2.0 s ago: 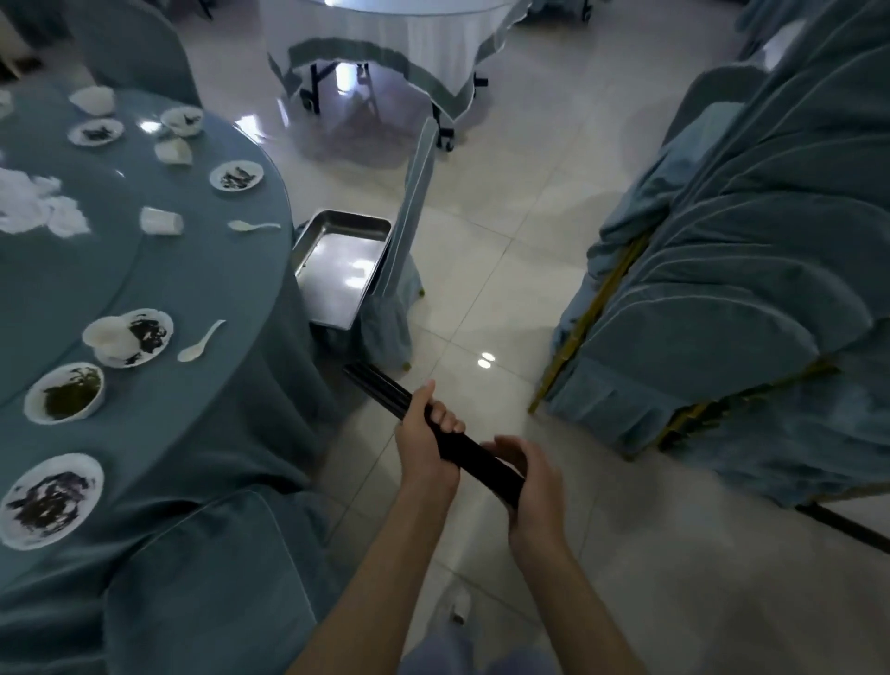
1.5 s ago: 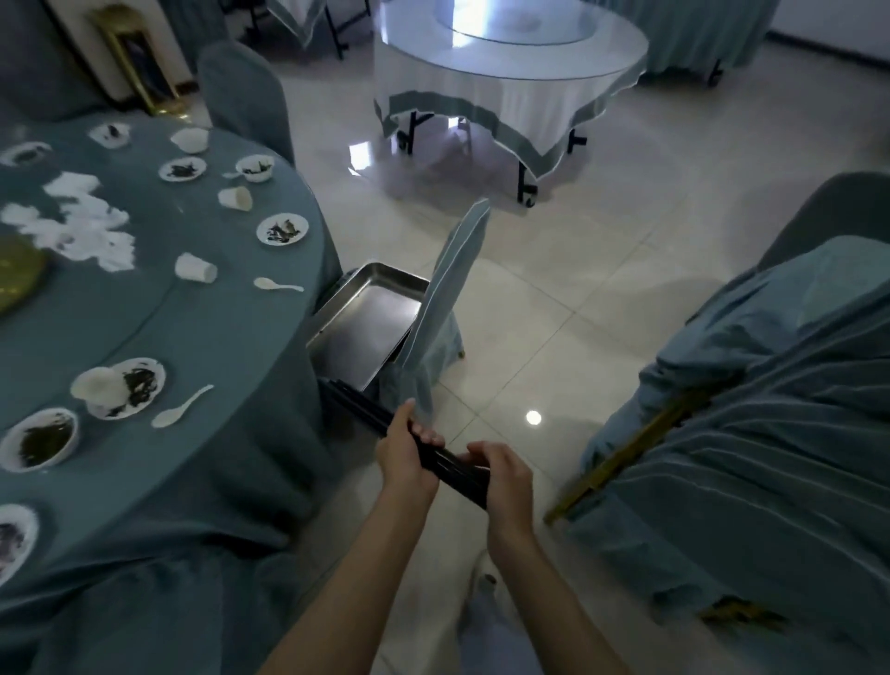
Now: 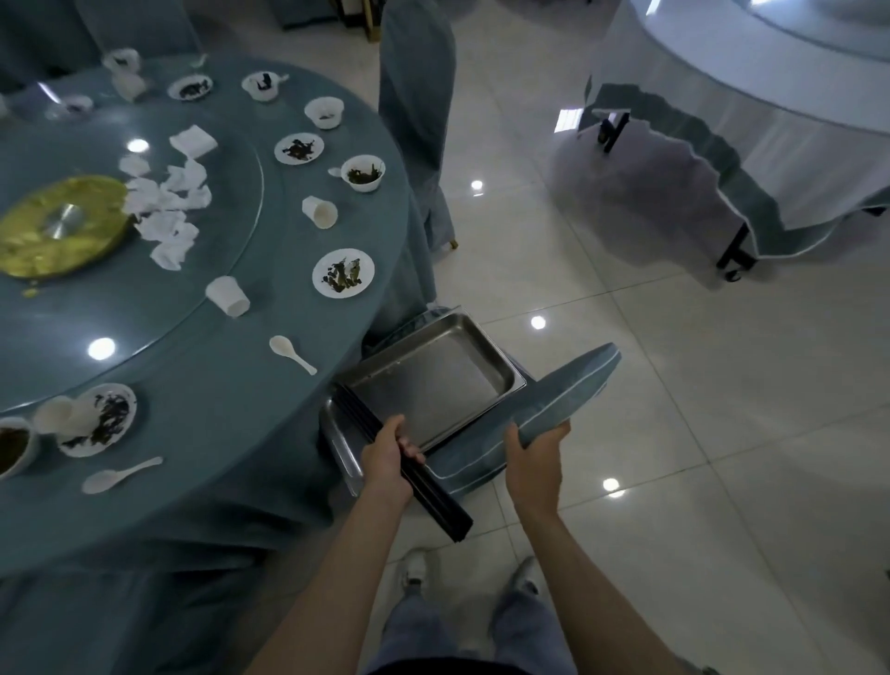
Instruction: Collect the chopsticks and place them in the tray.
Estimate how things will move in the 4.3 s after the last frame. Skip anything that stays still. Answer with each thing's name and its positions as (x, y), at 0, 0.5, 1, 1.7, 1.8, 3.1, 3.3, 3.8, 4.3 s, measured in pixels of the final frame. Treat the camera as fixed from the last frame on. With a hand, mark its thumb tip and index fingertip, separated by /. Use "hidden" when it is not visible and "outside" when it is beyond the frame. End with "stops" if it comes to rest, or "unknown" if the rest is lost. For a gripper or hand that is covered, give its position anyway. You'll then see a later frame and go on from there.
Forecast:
bundle of black chopsticks: (400, 462) (444, 456) (425, 426) (414, 441) (420, 447) (442, 438) (444, 441) (447, 447) (446, 457)
chair with teal cover: (487, 425) (539, 408) (559, 397) (565, 406) stops
stainless steel tray: (421, 392) (464, 390) (466, 387) stops
left hand: (411, 420)/(406, 430) (461, 415)/(458, 419) (435, 388)/(433, 392) (417, 408)/(414, 415) (422, 416)/(421, 422) (441, 444)/(432, 432) (431, 428)/(432, 404) (442, 416)/(459, 389) (421, 439)/(437, 424)
right hand: (512, 421)/(553, 406) (609, 388)/(642, 364) (612, 381)/(631, 333) (505, 438)/(502, 422) (504, 440)/(502, 425) (471, 440)/(468, 406) (475, 441)/(471, 413) (484, 424)/(476, 405) (476, 441)/(471, 435)

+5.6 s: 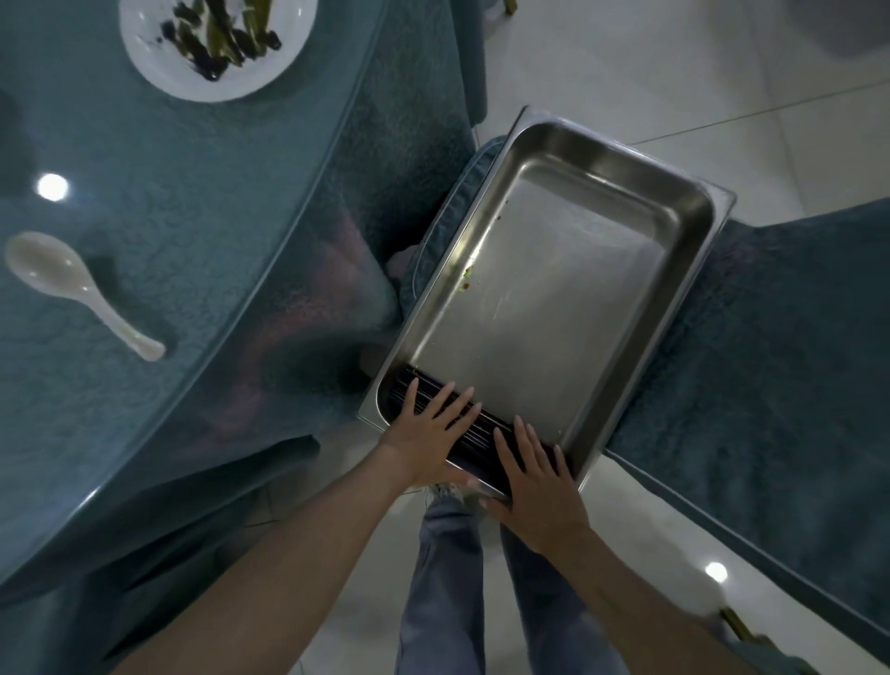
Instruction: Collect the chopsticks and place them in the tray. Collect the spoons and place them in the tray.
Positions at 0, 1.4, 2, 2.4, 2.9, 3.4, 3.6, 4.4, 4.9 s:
bundle of black chopsticks: (470, 438) (474, 406) (474, 406) (474, 406) (474, 406) hidden hidden hidden hidden
white ceramic spoon: (81, 290) (81, 290) (81, 290) (62, 278) outside outside outside outside outside
left hand: (476, 479)/(474, 401) outside/(217, 668) outside outside outside outside outside outside outside
right hand: (481, 490)/(504, 434) (486, 609)/(486, 547) (9, 379)/(81, 293) (87, 347)/(89, 345) outside outside outside outside outside

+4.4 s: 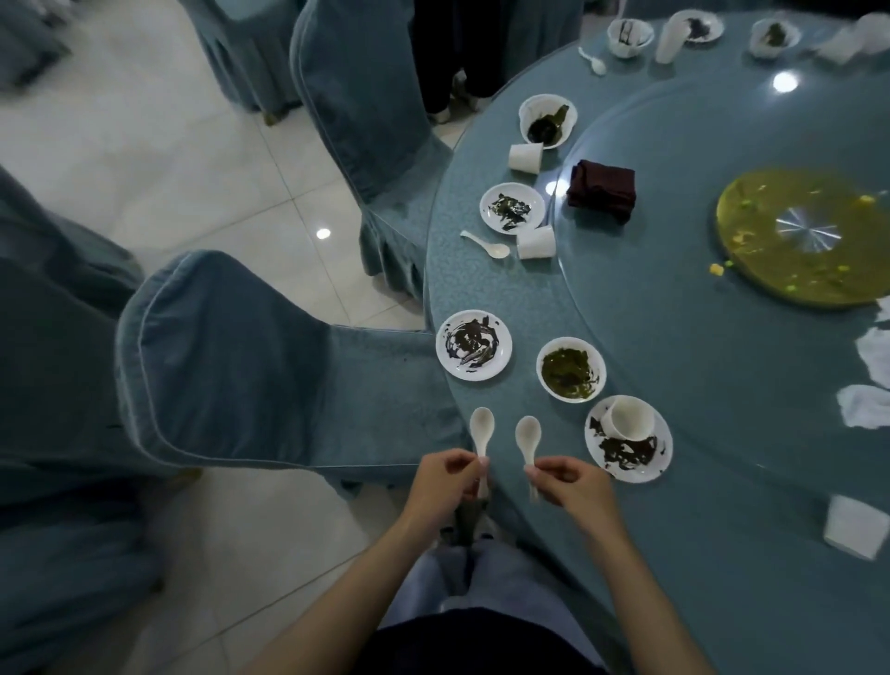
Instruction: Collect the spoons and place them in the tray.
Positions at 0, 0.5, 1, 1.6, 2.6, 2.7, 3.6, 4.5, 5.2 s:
white ceramic spoon: (481, 438) (402, 438) (185, 428) (13, 343) (173, 148) (194, 131) (340, 108) (423, 120) (391, 34)
white ceramic spoon: (528, 445) (419, 431) (259, 413) (125, 343) (230, 183) (248, 168) (372, 154) (438, 166) (416, 86)
white ceramic spoon: (488, 246) (488, 246) (488, 246) (488, 246) (488, 246) (488, 246) (488, 246) (489, 246) (403, 50)
left hand: (487, 461)/(490, 473) (400, 464)/(412, 459) (169, 458)/(183, 450) outside (152, 153)/(157, 164) (173, 135)/(176, 146) (318, 106)/(315, 117) (405, 116)/(401, 125) (376, 31)/(376, 42)
right hand: (524, 473)/(531, 468) (411, 461)/(412, 457) (189, 452)/(194, 454) (15, 353)/(25, 359) (194, 189)/(196, 193) (211, 176)/(214, 182) (368, 188)/(363, 192) (461, 229)/(460, 236) (368, 49)/(368, 48)

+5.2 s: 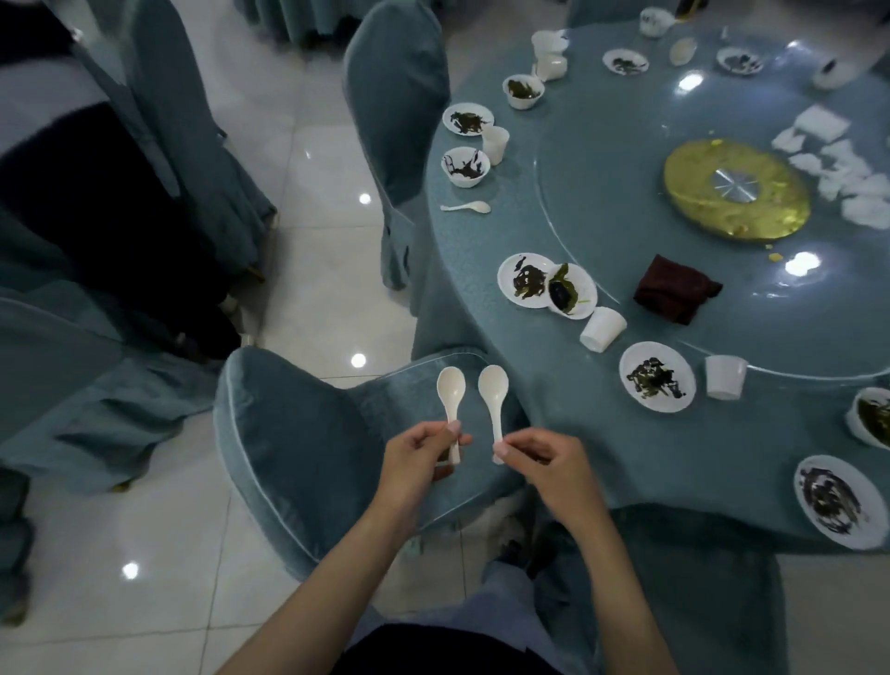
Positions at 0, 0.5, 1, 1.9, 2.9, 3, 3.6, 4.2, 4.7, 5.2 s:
white ceramic spoon: (452, 401) (240, 432) (197, 347) (275, 202) (364, 121) (379, 118) (422, 102) (402, 53) outside outside
white ceramic spoon: (495, 398) (246, 427) (196, 342) (275, 198) (364, 116) (380, 112) (424, 97) (403, 48) outside hidden
white ceramic spoon: (469, 207) (469, 207) (469, 207) (469, 207) (469, 207) (469, 207) (480, 201) (437, 77) outside outside
left hand: (455, 422)/(463, 429) (245, 461)/(259, 460) (194, 374)/(208, 375) (267, 215)/(274, 222) (353, 130)/(355, 134) (369, 124)/(371, 131) (413, 108)/(414, 115) (392, 60)/(395, 66) outside outside
right hand: (498, 451)/(499, 450) (271, 478)/(266, 478) (205, 396)/(207, 397) (270, 229)/(275, 221) (432, 199)/(429, 206) (447, 200)/(446, 206) (472, 196)/(469, 202) (424, 76)/(429, 83) outside outside

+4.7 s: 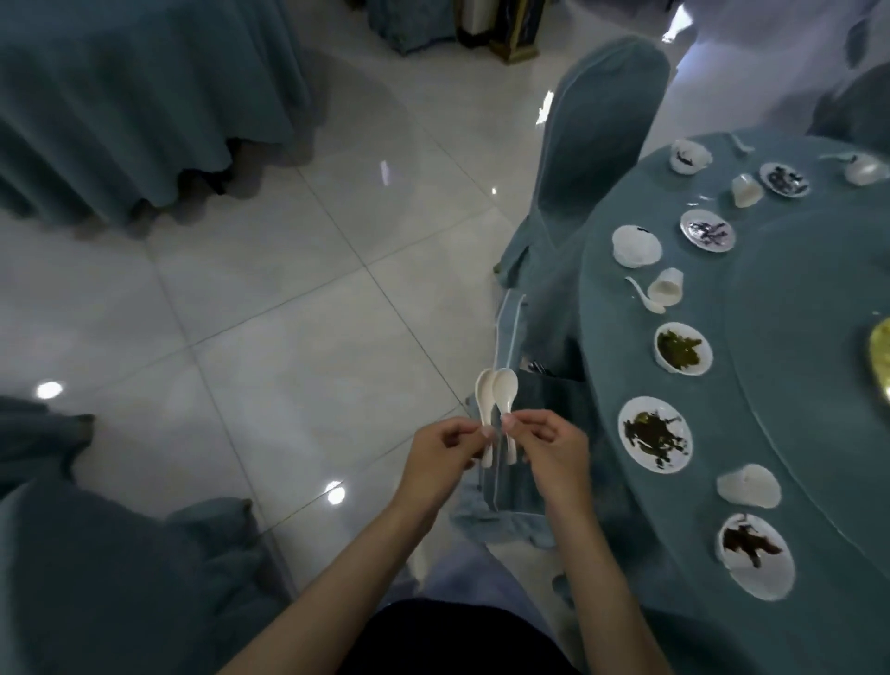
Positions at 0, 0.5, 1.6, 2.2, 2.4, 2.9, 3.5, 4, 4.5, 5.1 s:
white ceramic spoon: (485, 404) (425, 299) (544, 178) (597, 188) (620, 183) (633, 183) (657, 143) (628, 95) (646, 69) (672, 30)
white ceramic spoon: (506, 402) (427, 299) (545, 179) (599, 190) (621, 186) (634, 185) (658, 146) hidden hidden hidden
white ceramic spoon: (645, 296) (645, 296) (645, 296) (645, 296) (645, 296) (653, 299) (694, 180) (634, 101) (647, 78) (672, 39)
left hand: (487, 430)/(491, 434) (428, 322)/(429, 325) (534, 189)/(533, 191) (581, 192)/(582, 196) (602, 188)/(603, 191) (618, 186)/(618, 190) (641, 147)/(639, 152) (617, 98)/(617, 105) (632, 72)/(634, 79) (656, 36)/(663, 36)
right hand: (505, 420)/(510, 420) (432, 310)/(434, 313) (570, 230)/(567, 228) (615, 269)/(608, 271) (632, 274)/(621, 273) (641, 286)/(629, 281) (670, 175)/(664, 174) (622, 103)/(620, 102) (633, 78)/(632, 81) (664, 35)/(663, 39)

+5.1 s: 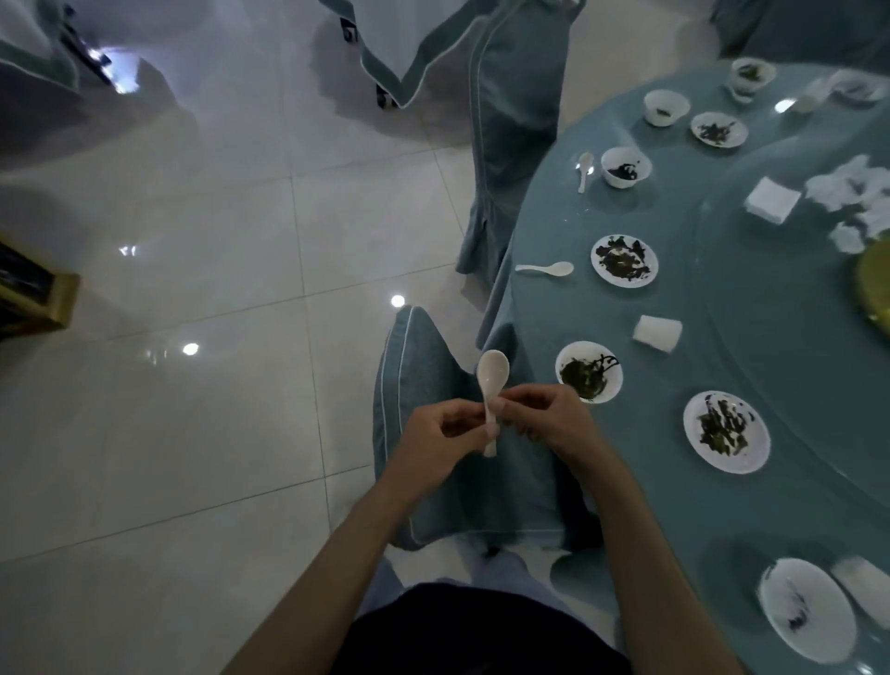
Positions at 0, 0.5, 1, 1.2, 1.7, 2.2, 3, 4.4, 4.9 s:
white ceramic spoon: (491, 387) (316, 333) (325, 277) (376, 237) (429, 190) (469, 154) (555, 112) (563, 90) (543, 83)
white ceramic spoon: (492, 383) (327, 332) (336, 280) (384, 242) (434, 196) (473, 161) hidden hidden hidden
white ceramic spoon: (548, 269) (548, 269) (548, 269) (548, 269) (548, 269) (550, 268) (561, 123) (563, 99) (542, 93)
left hand: (492, 425)/(496, 408) (311, 361)/(317, 364) (320, 298)/(323, 302) (365, 256)/(367, 258) (415, 203)/(418, 204) (456, 162)/(456, 164) (548, 118)/(549, 124) (558, 93)/(556, 108) (537, 87)/(537, 99)
right hand: (495, 405)/(492, 402) (421, 355)/(421, 361) (429, 297)/(433, 306) (458, 272)/(459, 287) (502, 261)/(497, 270) (531, 254)/(528, 268) (553, 123)/(553, 124) (554, 104)/(557, 97) (580, 169)/(583, 172)

